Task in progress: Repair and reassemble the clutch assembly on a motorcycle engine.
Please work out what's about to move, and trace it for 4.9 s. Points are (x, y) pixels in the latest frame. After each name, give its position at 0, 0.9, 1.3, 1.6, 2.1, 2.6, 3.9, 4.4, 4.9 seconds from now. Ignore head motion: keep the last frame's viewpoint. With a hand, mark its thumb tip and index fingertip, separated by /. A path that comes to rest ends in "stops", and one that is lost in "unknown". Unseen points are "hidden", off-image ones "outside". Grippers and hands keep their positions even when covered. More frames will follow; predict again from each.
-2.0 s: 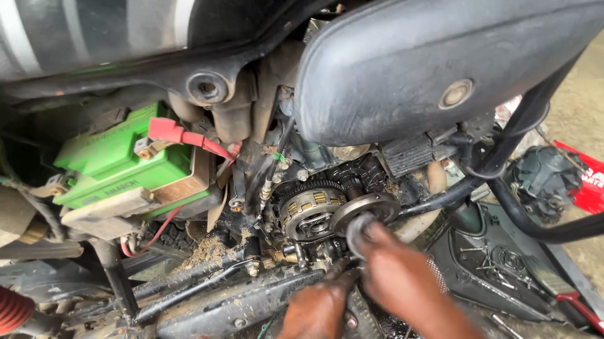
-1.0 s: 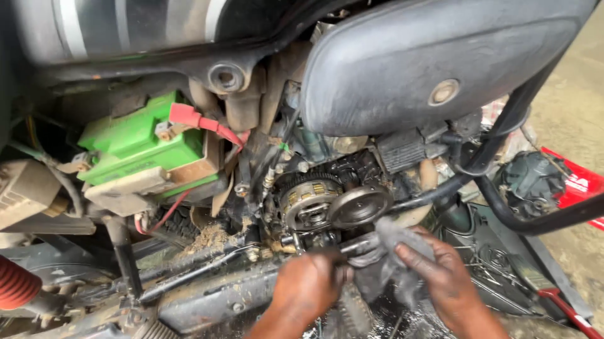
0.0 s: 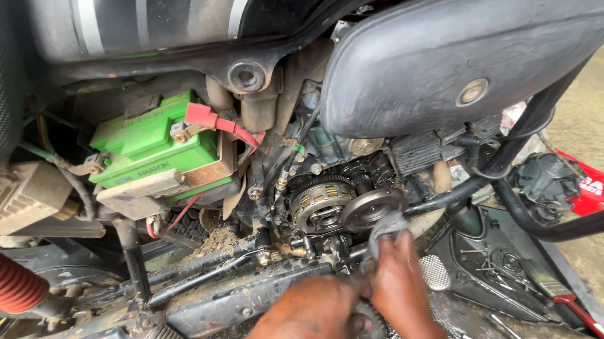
grey cloth rag: (385, 231) (366, 286) (361, 264) (342, 269) (416, 314) hidden hidden hidden hidden
small metal lock nut: hidden hidden hidden hidden (399, 307) hidden hidden hidden (424, 317)
left hand: (361, 333)/(359, 302) (355, 271)/(340, 253) (372, 255)/(357, 231) (337, 237)/(333, 251) (405, 291)/(405, 273) (406, 281)/(406, 267) (390, 286)/(385, 291) (379, 273)/(377, 269) (423, 314)/(407, 300)
right hand: (369, 269)/(379, 239) (367, 270)/(365, 260) (371, 276)/(347, 253) (353, 297)/(349, 277) (398, 329)/(392, 297) outside (462, 279)/(460, 268) outside (411, 336)/(398, 315)

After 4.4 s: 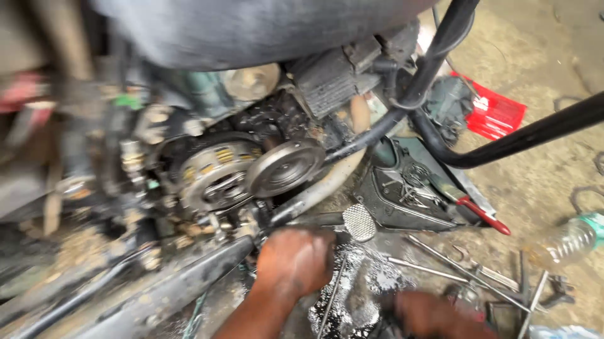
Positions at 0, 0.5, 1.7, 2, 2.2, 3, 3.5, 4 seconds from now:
small metal lock nut: hidden (374, 300) (311, 194) (297, 195) (294, 196) (299, 198) (303, 196) hidden
left hand: (320, 259)/(319, 253) (372, 304)/(354, 284) (279, 227)/(278, 222) (284, 218)/(280, 213) (286, 223)/(280, 216) (288, 222)/(281, 210) (287, 220)/(282, 201) (289, 224)/(301, 185)
right hand: (393, 319)/(383, 308) (362, 321)/(347, 301) (299, 196)/(316, 177) (294, 203)/(302, 182) (294, 203)/(301, 183) (296, 205)/(305, 187) (297, 202)/(307, 186) (303, 188)/(305, 200)

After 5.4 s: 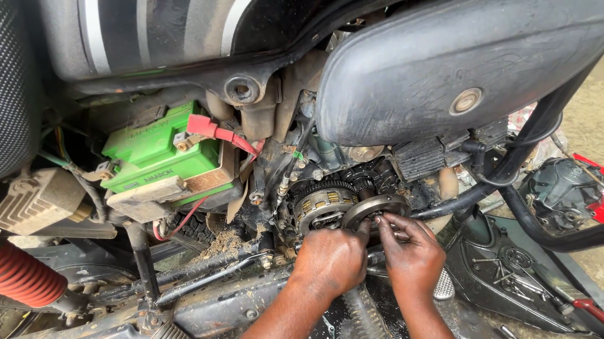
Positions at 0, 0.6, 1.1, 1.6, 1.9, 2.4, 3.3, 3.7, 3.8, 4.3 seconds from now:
left hand: (357, 253)/(362, 225) (357, 252)/(366, 216) (358, 254)/(369, 216) (357, 252)/(371, 217) (357, 252)/(369, 219) (359, 252)/(366, 224) (357, 254)/(356, 237) (350, 257)/(351, 242) (350, 256)/(354, 232) (354, 255)/(360, 223)
right hand: (380, 222)/(387, 216) (381, 226)/(389, 221) (376, 230)/(388, 214) (378, 226)/(382, 229) (381, 226)/(390, 219) (376, 228)/(387, 219) (375, 240)/(382, 240) (373, 237)/(379, 233) (370, 239)/(378, 223) (371, 235)/(379, 231)

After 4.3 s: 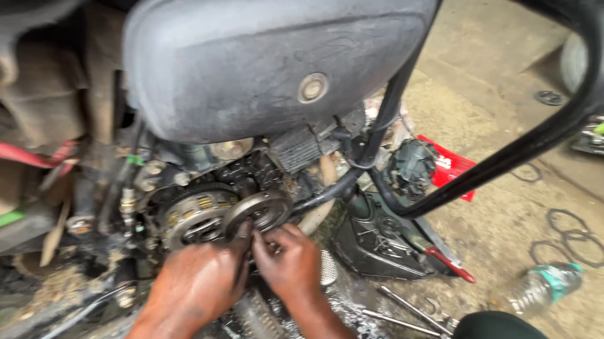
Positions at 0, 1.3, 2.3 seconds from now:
left hand: (240, 262)/(245, 225) (246, 260)/(245, 211) outside
right hand: (258, 235)/(267, 228) (269, 327)/(264, 301) outside

